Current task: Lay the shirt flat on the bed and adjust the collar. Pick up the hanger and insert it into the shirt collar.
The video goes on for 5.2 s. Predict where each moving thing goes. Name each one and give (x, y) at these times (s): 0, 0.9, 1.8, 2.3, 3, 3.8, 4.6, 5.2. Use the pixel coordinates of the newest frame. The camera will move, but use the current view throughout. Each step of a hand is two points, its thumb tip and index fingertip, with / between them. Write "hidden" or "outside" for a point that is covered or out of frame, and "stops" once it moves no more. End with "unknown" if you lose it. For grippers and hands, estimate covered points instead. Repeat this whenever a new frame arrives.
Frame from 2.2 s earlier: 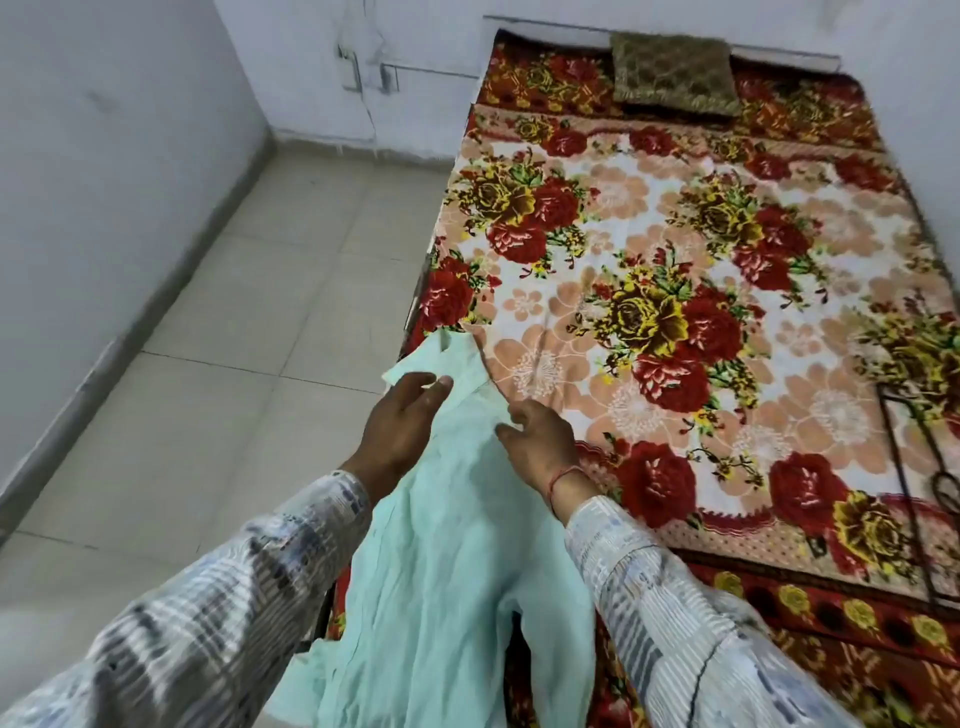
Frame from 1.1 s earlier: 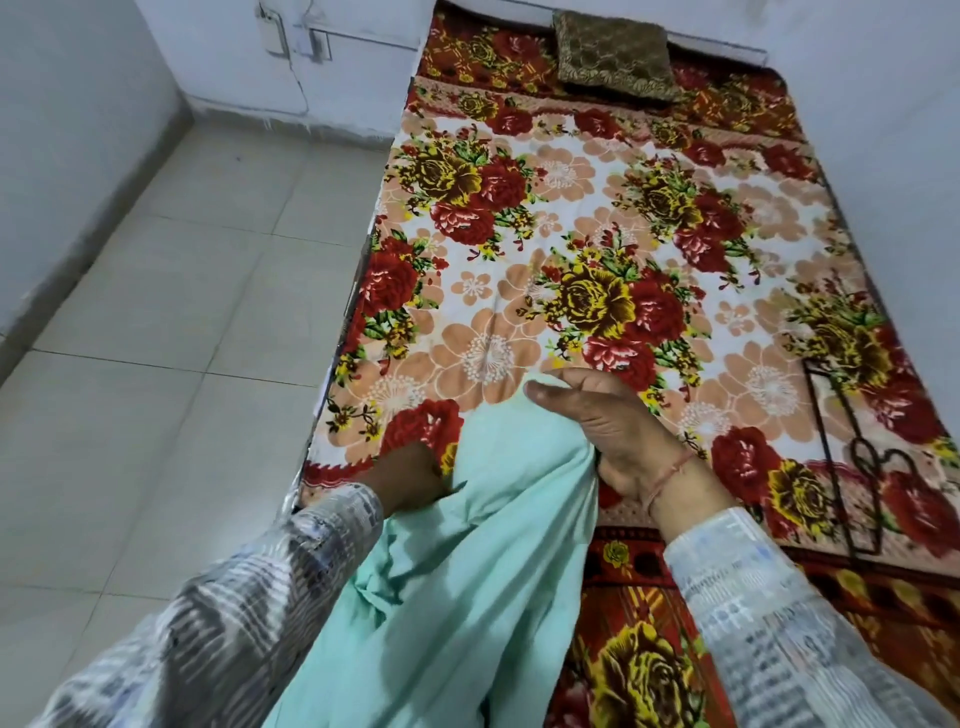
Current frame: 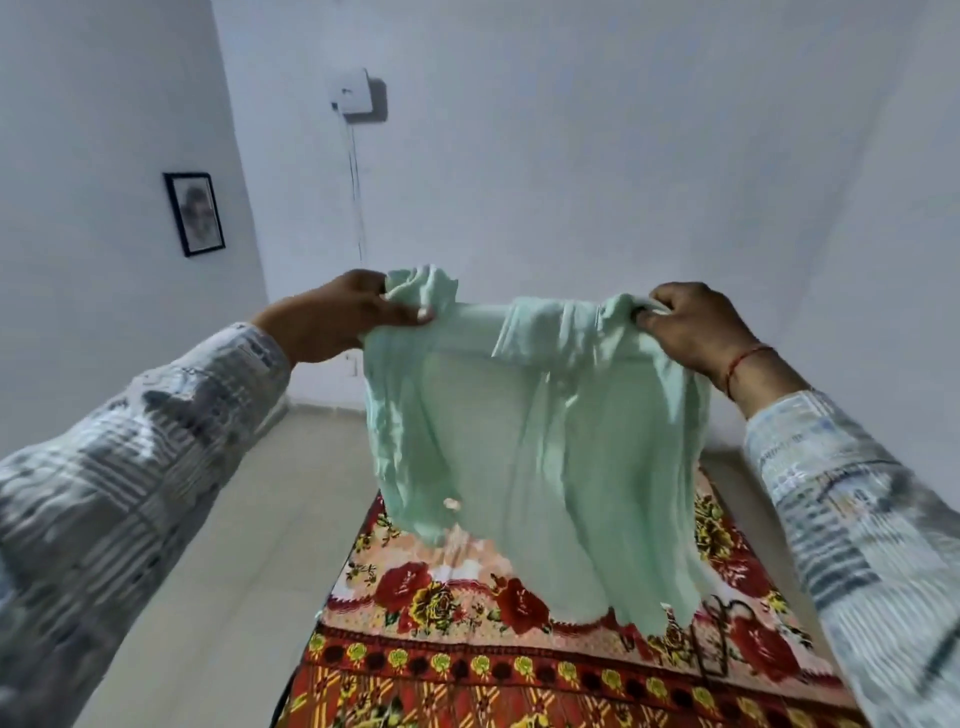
mint green button-up shirt: (533, 450) (542, 590) (506, 525) (513, 571) (519, 568) (523, 552) stops
black plastic hanger: (711, 638) (711, 638) (711, 638) (711, 638) (711, 638) (711, 638) (711, 638) (706, 618)
left hand: (436, 321)/(421, 317) (412, 367)/(428, 371) (466, 470)/(470, 439) (486, 512)/(482, 488) (502, 509)/(503, 507) (506, 491)/(498, 470) (650, 551)/(645, 532) (697, 586)/(691, 580)
right hand: (634, 317)/(653, 333) (705, 351)/(700, 352) (569, 446)/(573, 450) (561, 500)/(567, 495) (573, 499)/(586, 493) (571, 490)/(579, 482) (661, 547)/(673, 540) (720, 586)/(741, 601)

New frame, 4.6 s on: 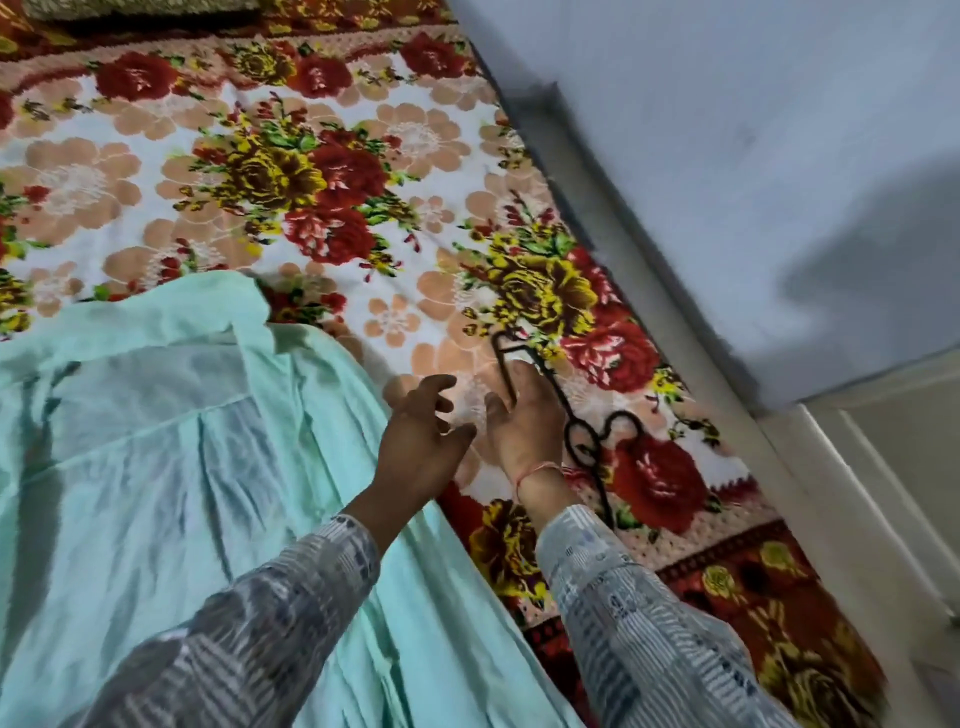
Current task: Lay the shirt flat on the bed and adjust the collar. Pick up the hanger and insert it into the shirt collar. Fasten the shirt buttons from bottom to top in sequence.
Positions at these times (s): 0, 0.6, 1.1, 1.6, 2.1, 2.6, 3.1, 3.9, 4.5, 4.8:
mint green button-up shirt: (180, 518) (180, 518) (180, 518) (188, 534) (103, 542) (147, 524) (202, 505) (182, 521) (177, 564) (164, 584)
black plastic hanger: (570, 438) (582, 455) (506, 390) (195, 416) (47, 432) (11, 387) (81, 376) (121, 372) stops
left hand: (474, 429)/(457, 382) (568, 456)/(552, 432) (418, 422)/(413, 406) outside outside outside/(1, 446) (136, 399)/(151, 393) (110, 435)/(55, 411) (117, 540)/(104, 507) (88, 607)/(69, 573)
right hand: (493, 397)/(511, 366) (602, 424)/(633, 430) (519, 372)/(534, 345) (195, 378)/(207, 354) (48, 395)/(44, 371) (172, 310)/(174, 294) (228, 307)/(263, 313) (142, 407)/(170, 409) (160, 520)/(168, 512) (119, 562)/(136, 550)

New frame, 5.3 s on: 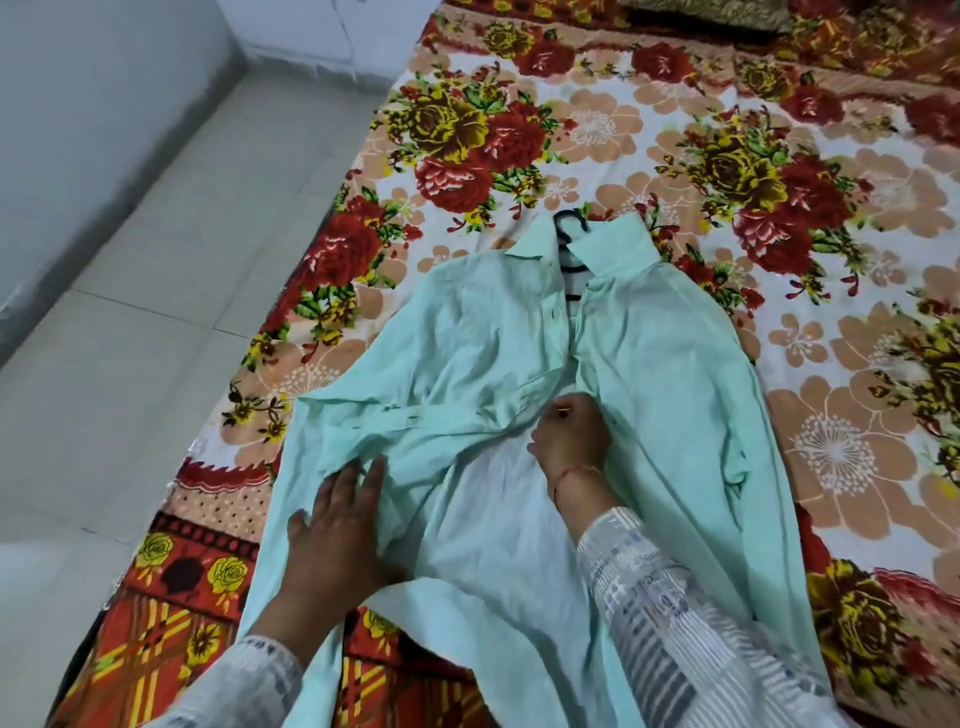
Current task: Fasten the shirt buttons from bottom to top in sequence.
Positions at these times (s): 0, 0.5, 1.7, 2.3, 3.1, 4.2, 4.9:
mint green button-up shirt: (547, 450) (535, 464) (517, 523) (514, 539) (537, 560) (567, 553) (567, 570)
left hand: (417, 570)/(377, 452) (344, 555)/(348, 466) (283, 688)/(299, 684) (310, 697)/(346, 656) (629, 663)/(595, 669) outside outside
right hand: (526, 413)/(527, 407) (477, 488)/(501, 462) (518, 658)/(532, 611) (568, 720)/(565, 668) (629, 702)/(628, 679) outside outside

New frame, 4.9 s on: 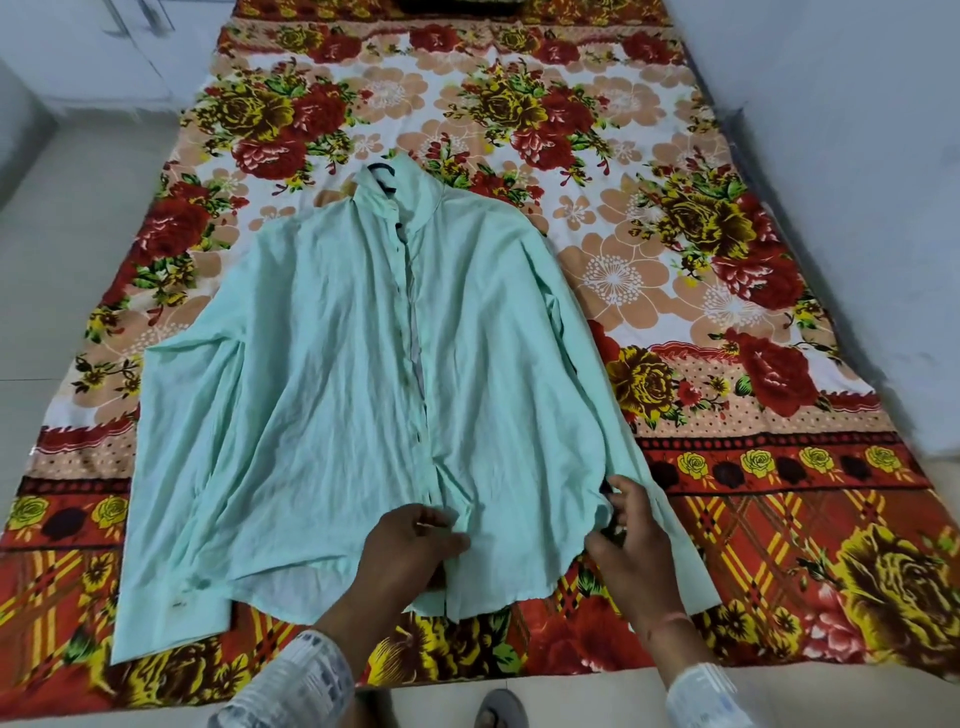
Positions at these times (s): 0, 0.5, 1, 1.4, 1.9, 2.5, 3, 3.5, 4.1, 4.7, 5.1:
mint green button-up shirt: (405, 390) (396, 391) (396, 394) (381, 390) (395, 390) (409, 388) (406, 385) (418, 388) (408, 393) stops
left hand: (462, 532)/(449, 535) (412, 540)/(409, 512) (501, 474)/(494, 474) (484, 495)/(486, 503) (528, 513)/(504, 515) (588, 530)/(569, 536) (463, 487)/(443, 480) (503, 519)/(470, 524) (469, 487)/(465, 505) (406, 512)/(428, 536) (415, 505)/(436, 521)
right hand: (586, 530)/(601, 486) (581, 527)/(595, 496) (530, 459)/(517, 457) (650, 390)/(650, 398) (541, 388)/(541, 394) (610, 382)/(614, 389) (609, 502)/(605, 497) (635, 486)/(649, 475) (653, 467)/(653, 473) (574, 520)/(603, 493) (635, 491)/(644, 478)

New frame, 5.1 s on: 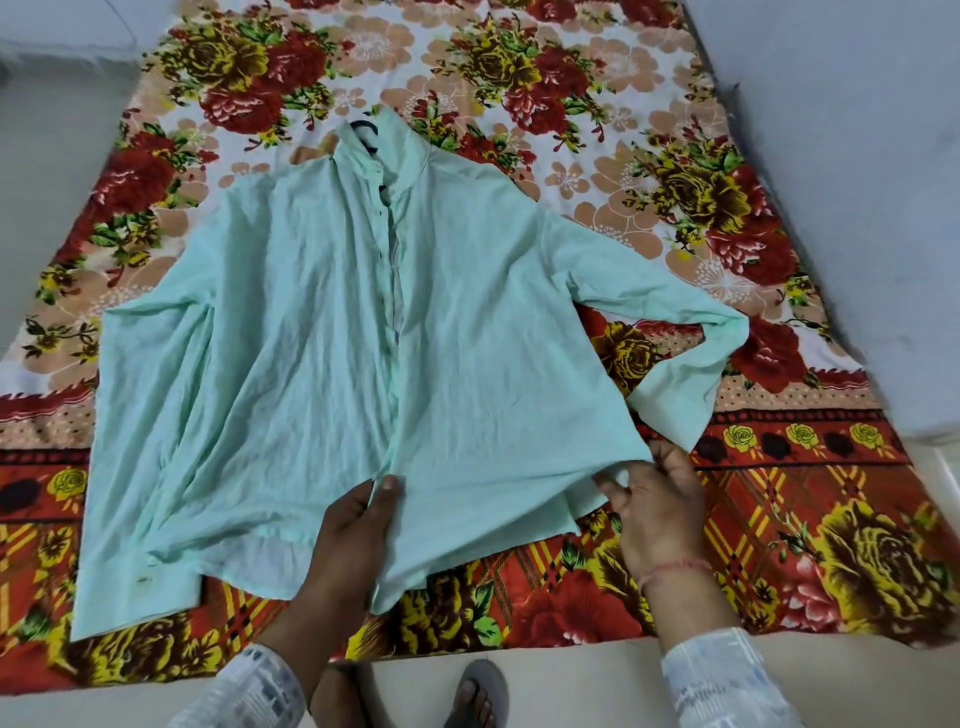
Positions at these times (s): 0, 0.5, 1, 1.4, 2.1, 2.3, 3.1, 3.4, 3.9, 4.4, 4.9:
mint green button-up shirt: (382, 360) (393, 363) (387, 359) (381, 355) (374, 359) (376, 360) (365, 351) (369, 352) (375, 354) stops
left hand: (395, 477)/(418, 494) (433, 551)/(396, 561) (375, 482)/(376, 471) (367, 563)/(349, 520) (376, 477)/(363, 475) (399, 479)/(378, 482) (352, 485)/(356, 497) (352, 486)/(358, 495) (369, 493)/(367, 495) stops
right hand: (622, 464)/(633, 451) (693, 501)/(683, 487) (390, 509)/(389, 501) (396, 510)/(405, 519) (412, 486)/(416, 500) (454, 470)/(452, 480) (370, 478)/(368, 475) (377, 481)/(376, 479) (389, 488)/(377, 481) (391, 483)/(383, 478) (383, 484)/(376, 482)

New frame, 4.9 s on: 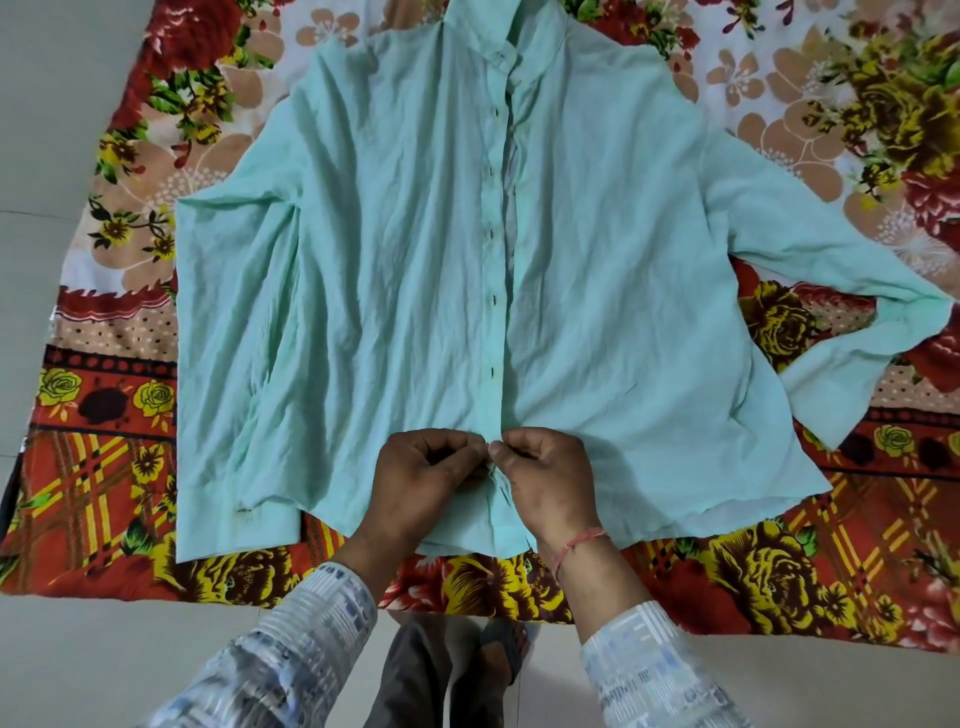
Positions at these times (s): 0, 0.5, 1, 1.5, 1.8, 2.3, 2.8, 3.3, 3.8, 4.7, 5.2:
mint green button-up shirt: (498, 293) (491, 289) (486, 284) stops
left hand: (477, 451)/(484, 456) (468, 378)/(454, 362) (490, 369)/(471, 351) (451, 370)/(447, 351) (456, 373)/(449, 352) (460, 378)/(450, 356) (457, 375)/(460, 357) (474, 382)/(460, 352) (463, 383)/(464, 366) (500, 299)/(480, 289) (456, 312)/(463, 290)
right hand: (492, 444)/(485, 440) (505, 387)/(497, 390) (495, 392)/(484, 363) (471, 372)/(471, 365) (483, 380)/(494, 382) (476, 382)/(484, 391) (481, 377)/(479, 372) (482, 372)/(475, 388) (480, 369)/(482, 383) (502, 327)/(489, 311) (488, 298)/(495, 314)

